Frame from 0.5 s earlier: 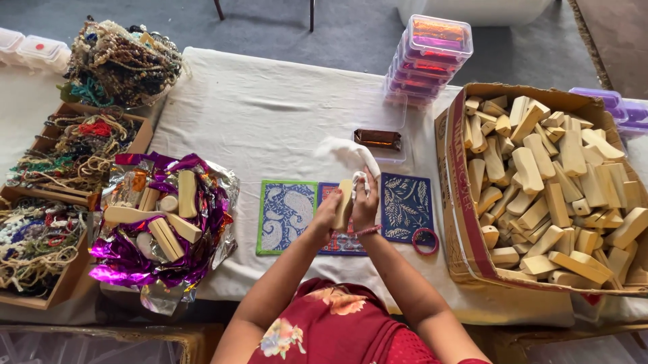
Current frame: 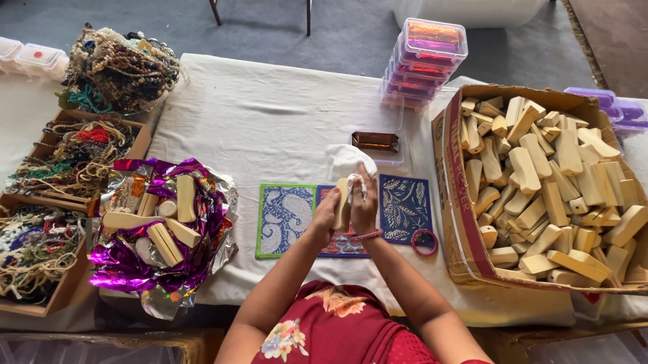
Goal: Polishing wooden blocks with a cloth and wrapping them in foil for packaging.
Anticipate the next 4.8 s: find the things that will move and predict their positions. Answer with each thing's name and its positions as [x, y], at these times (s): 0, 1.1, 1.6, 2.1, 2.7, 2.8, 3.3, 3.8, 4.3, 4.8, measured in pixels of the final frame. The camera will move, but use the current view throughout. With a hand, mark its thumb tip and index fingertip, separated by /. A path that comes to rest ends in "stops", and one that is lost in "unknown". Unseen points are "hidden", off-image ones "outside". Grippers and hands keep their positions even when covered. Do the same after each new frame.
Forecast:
pale wooden block: [342, 203] [340, 199] [337, 194] [335, 201] [331, 196] [324, 196] [321, 189] [320, 189] [357, 209] [351, 207]
white cloth: [351, 165] [359, 179] [358, 181] [366, 184] [346, 192] [338, 206] [340, 189] [326, 186] [365, 172] [366, 174]
left hand: [336, 192]/[344, 187] [335, 189]/[342, 185] [332, 187]/[340, 182] [330, 188]/[333, 174] [327, 188]/[330, 175] [316, 186]/[313, 172] [317, 181]/[311, 175] [318, 180]/[312, 159] [359, 216]/[364, 191] [351, 199]/[358, 195]
right hand: [358, 178]/[360, 164] [351, 191]/[355, 173] [348, 189]/[355, 170] [363, 184]/[364, 172] [337, 214]/[340, 195] [329, 220]/[334, 197] [324, 218]/[329, 192] [330, 210]/[333, 184] [376, 181]/[376, 170] [367, 179]/[366, 168]

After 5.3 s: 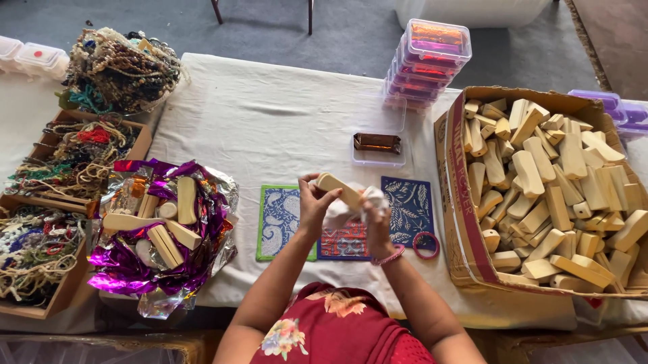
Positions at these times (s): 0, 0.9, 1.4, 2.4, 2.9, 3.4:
pale wooden block: [339, 191] [346, 197] [352, 205] [328, 212] [324, 214] hidden
white cloth: [359, 205] [363, 177] [365, 172] [348, 194] [342, 198] [354, 194]
left hand: [336, 189]/[316, 171] [340, 188]/[352, 182] [355, 197]/[358, 188] [326, 222]/[316, 190] [320, 222]/[312, 187] [334, 219]/[340, 205]
right hand: [365, 202]/[360, 192] [366, 190]/[368, 175] [375, 175]/[374, 165] [331, 213]/[339, 191] [331, 215]/[331, 196] [346, 206]/[346, 197]

